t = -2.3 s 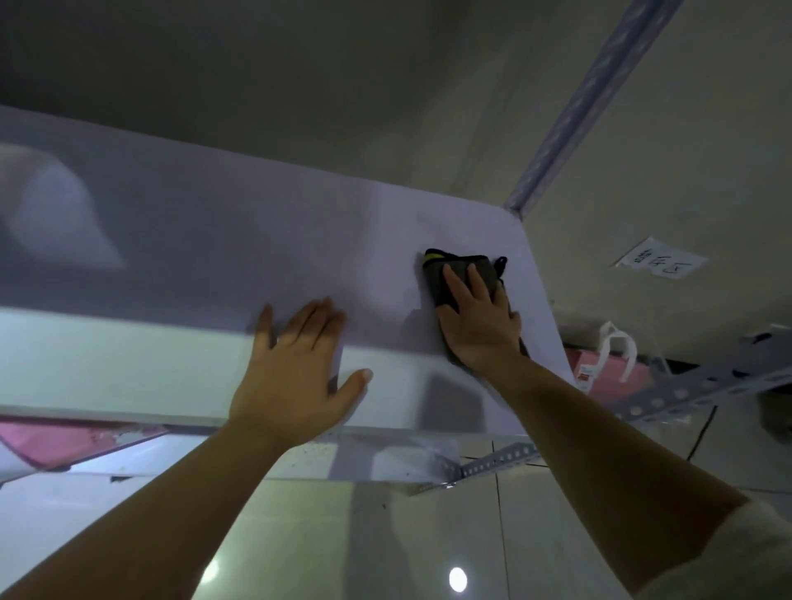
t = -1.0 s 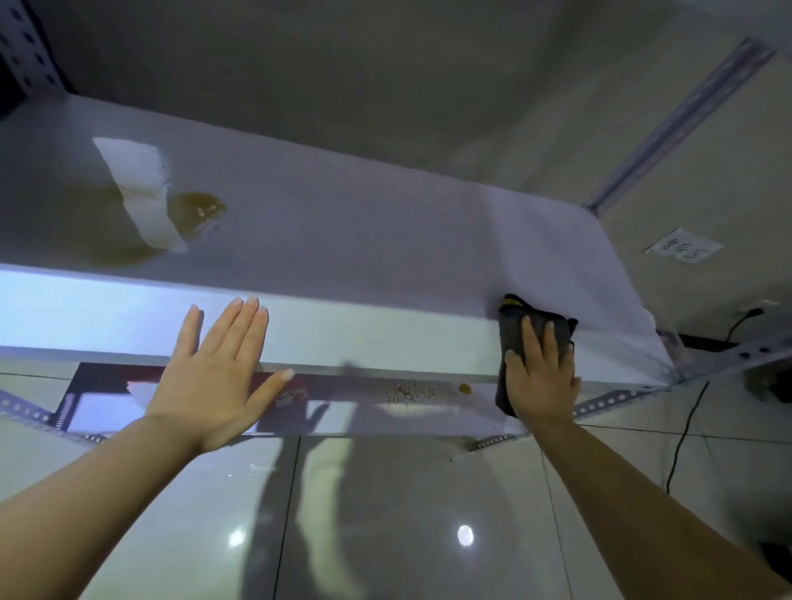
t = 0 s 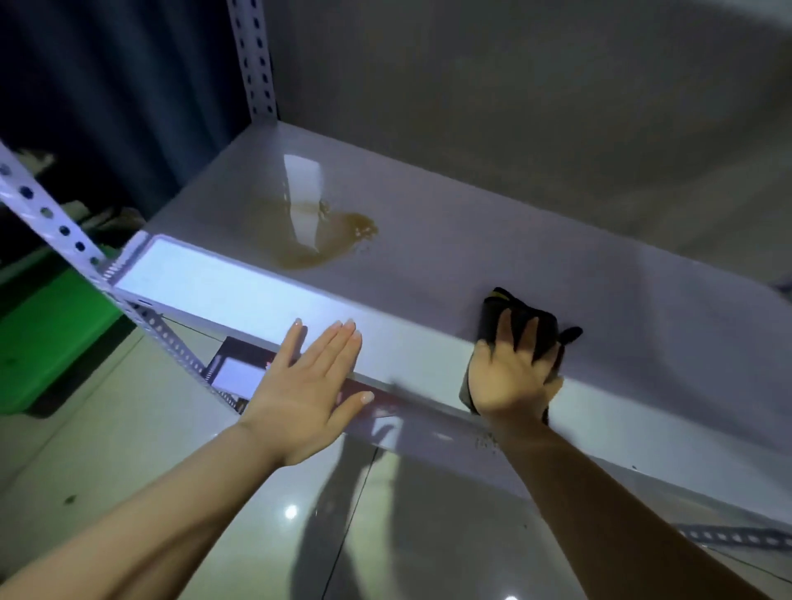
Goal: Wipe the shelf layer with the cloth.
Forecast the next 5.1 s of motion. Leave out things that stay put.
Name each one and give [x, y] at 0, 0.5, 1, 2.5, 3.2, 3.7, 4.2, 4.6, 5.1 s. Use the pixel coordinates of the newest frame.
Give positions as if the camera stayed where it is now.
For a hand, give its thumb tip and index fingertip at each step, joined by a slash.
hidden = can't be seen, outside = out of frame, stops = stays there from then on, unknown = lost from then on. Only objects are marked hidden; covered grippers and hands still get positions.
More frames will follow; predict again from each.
grey and yellow cloth: [517, 344] [395, 324] [296, 292] [254, 248] [204, 253] [200, 244] [364, 254] [213, 217] [301, 246]
left hand: [365, 389]/[351, 342] [258, 303]/[216, 251] [241, 313]/[205, 248] [237, 306]/[169, 253] [235, 297]/[189, 242] [211, 321]/[188, 283] [219, 287]/[185, 270] [237, 304]/[192, 275] [247, 277]/[207, 257]
right hand: [486, 342]/[507, 311] [392, 340]/[385, 298] [268, 303]/[283, 275] [249, 255]/[235, 225] [214, 257]/[204, 215] [172, 263]/[180, 232] [347, 262]/[361, 232] [202, 234]/[192, 205] [286, 267]/[281, 233]

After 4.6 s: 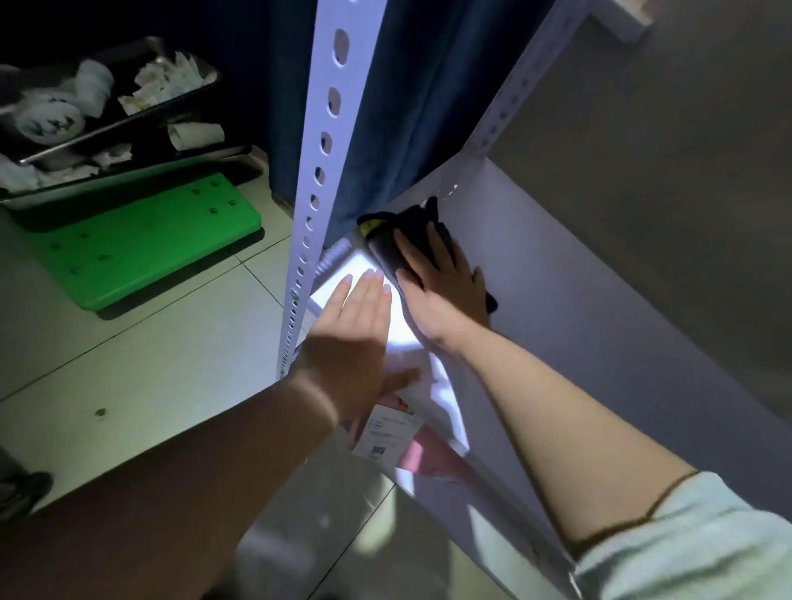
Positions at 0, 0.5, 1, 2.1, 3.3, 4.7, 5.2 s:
grey and yellow cloth: [418, 254] [499, 326] [465, 198] [501, 363] outside outside outside
left hand: [420, 366]/[370, 302] [436, 338]/[389, 288] [435, 336]/[395, 288] [404, 394]/[374, 350] outside [524, 573]/[513, 512] [516, 554]/[504, 498]
right hand: [402, 269]/[400, 231] [475, 341]/[479, 300] [456, 205]/[459, 175] [479, 382]/[479, 353] outside outside outside

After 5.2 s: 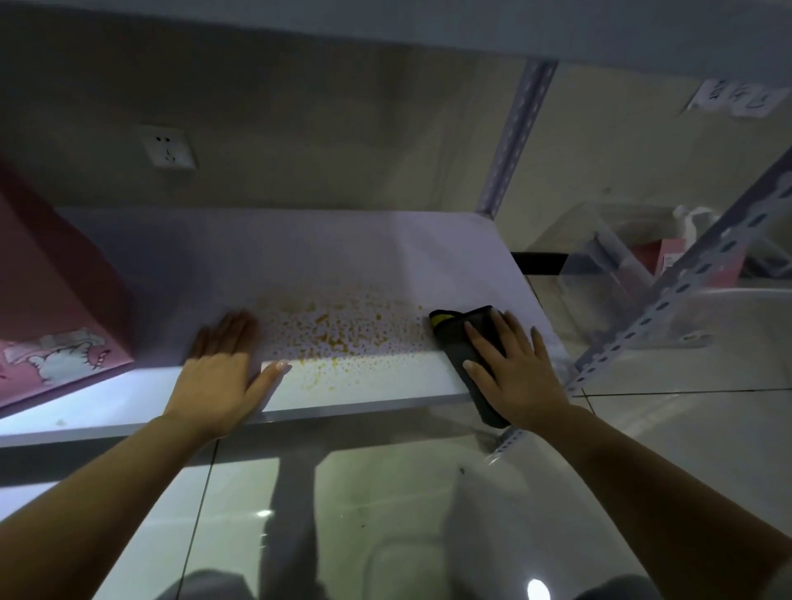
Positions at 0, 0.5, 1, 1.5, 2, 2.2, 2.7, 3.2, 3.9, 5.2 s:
grey and yellow cloth: [473, 353] [448, 301] [421, 305] [396, 305] [371, 329] [364, 285] [329, 336] [305, 306] [263, 300] [271, 311]
plain pink bag with receipt: [52, 297] [52, 297] [52, 297] [52, 297] [52, 297] [52, 297] [52, 297] [52, 297] [52, 297] outside
left hand: [286, 358]/[251, 323] [283, 360]/[245, 325] [286, 360]/[244, 328] [288, 360]/[248, 327] [241, 366]/[215, 320] [240, 364]/[212, 318] [244, 366]/[214, 324] [238, 361]/[209, 317] [227, 351]/[213, 319] outside
right hand: [468, 357]/[468, 325] [438, 294]/[445, 270] [417, 302]/[416, 275] [394, 304]/[387, 277] [354, 334]/[369, 294] [356, 285]/[361, 252] [342, 346]/[320, 308] [294, 303]/[306, 274] [256, 307]/[269, 272] [71, 303]/[58, 250]

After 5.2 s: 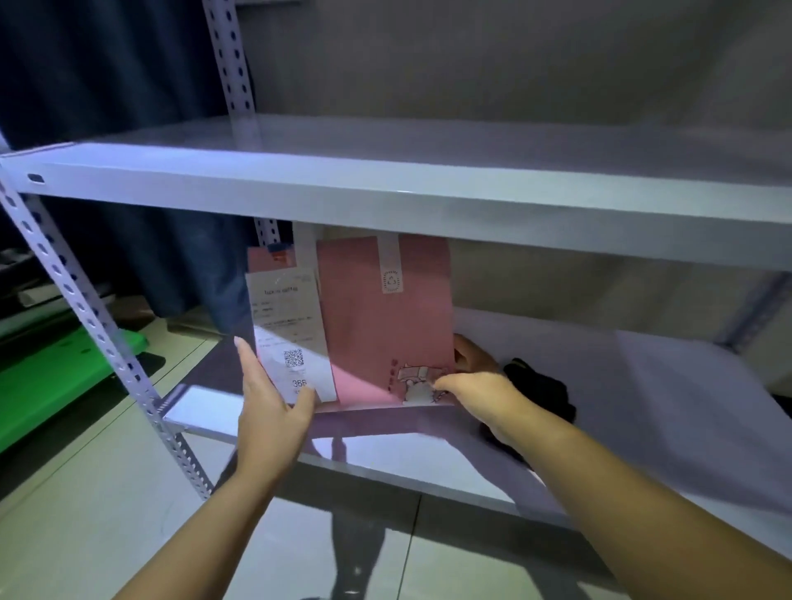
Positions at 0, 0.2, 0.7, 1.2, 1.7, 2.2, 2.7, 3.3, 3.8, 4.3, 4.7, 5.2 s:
grey and yellow cloth: [538, 398] [538, 398] [538, 398] [538, 398] [538, 398] [518, 412] [495, 416] [407, 401] [345, 408] [440, 418] [387, 418] [383, 414]
plain pink bag with receipt: [356, 322] [440, 316] [665, 354] [679, 377] [687, 379] stops
left hand: [310, 384]/[243, 332] [396, 363]/[366, 336] [654, 407]/[605, 338] [649, 448]/[627, 378] [559, 436]/[529, 385] [397, 424]/[373, 418] [344, 419]/[331, 404] [327, 413]/[332, 401] [302, 400]/[297, 388] [312, 405]/[302, 391] stops
right hand: [432, 381]/[427, 342] [526, 367]/[521, 328] outside outside [722, 492]/[714, 487] [505, 412]/[536, 385] [488, 432]/[489, 394] [408, 417]/[400, 383] [333, 424]/[335, 394] [420, 440]/[431, 397] [371, 461]/[376, 404] [371, 458]/[372, 400]

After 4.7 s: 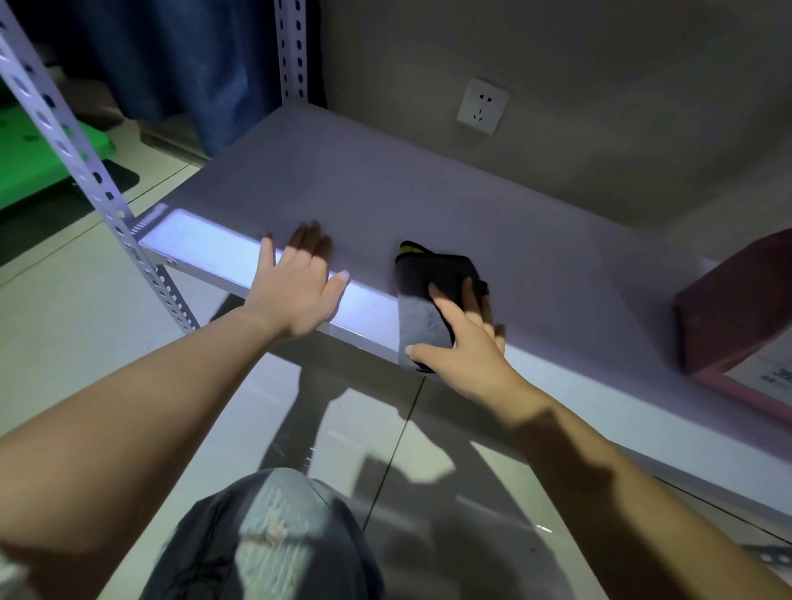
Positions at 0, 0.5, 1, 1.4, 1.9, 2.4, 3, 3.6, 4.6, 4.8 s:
grey and yellow cloth: [438, 303] [432, 297] [437, 295] [442, 297] [496, 304] [448, 249] [375, 212] [361, 159] [190, 197] [219, 252]
left hand: [341, 269]/[324, 250] [343, 269]/[325, 244] [344, 268]/[327, 243] [344, 267]/[328, 237] [343, 269]/[327, 240] [340, 268]/[326, 238] [340, 267]/[317, 251] [289, 259]/[247, 235] [276, 268]/[181, 247] [251, 295]/[163, 268]
right hand: [411, 348]/[424, 283] [410, 345]/[418, 278] [414, 344]/[425, 275] [419, 347]/[430, 280] [483, 335]/[489, 283] [444, 263]/[445, 232] [360, 236]/[365, 200] [347, 176]/[356, 148] [201, 228]/[173, 192] [252, 279]/[214, 246]

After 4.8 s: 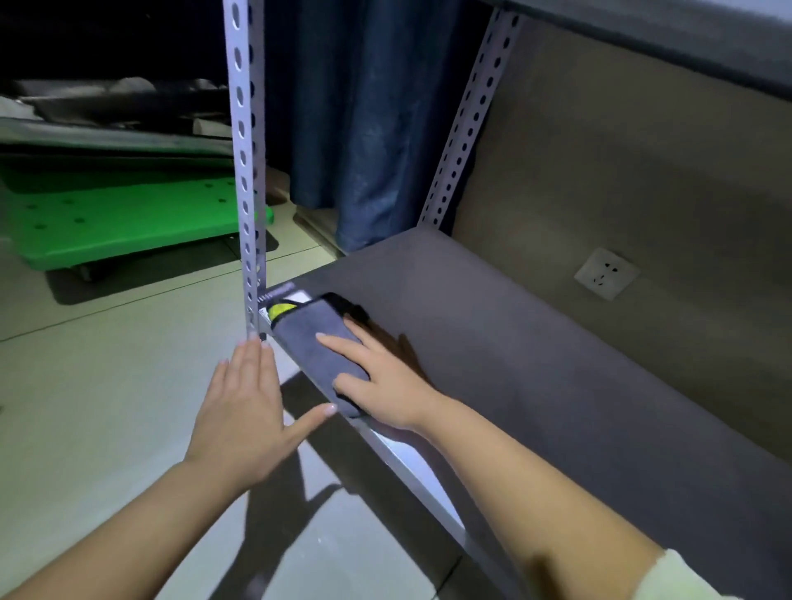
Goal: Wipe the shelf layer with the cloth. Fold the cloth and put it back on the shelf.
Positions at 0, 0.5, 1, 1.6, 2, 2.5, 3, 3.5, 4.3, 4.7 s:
grey and yellow cloth: [322, 346] [290, 317] [365, 391] outside outside hidden hidden hidden hidden hidden
left hand: [333, 399]/[268, 340] [281, 418]/[232, 384] [320, 425]/[315, 352] outside outside unknown
right hand: [338, 379]/[319, 335] [278, 334]/[276, 295] [355, 444]/[354, 373] outside outside unknown

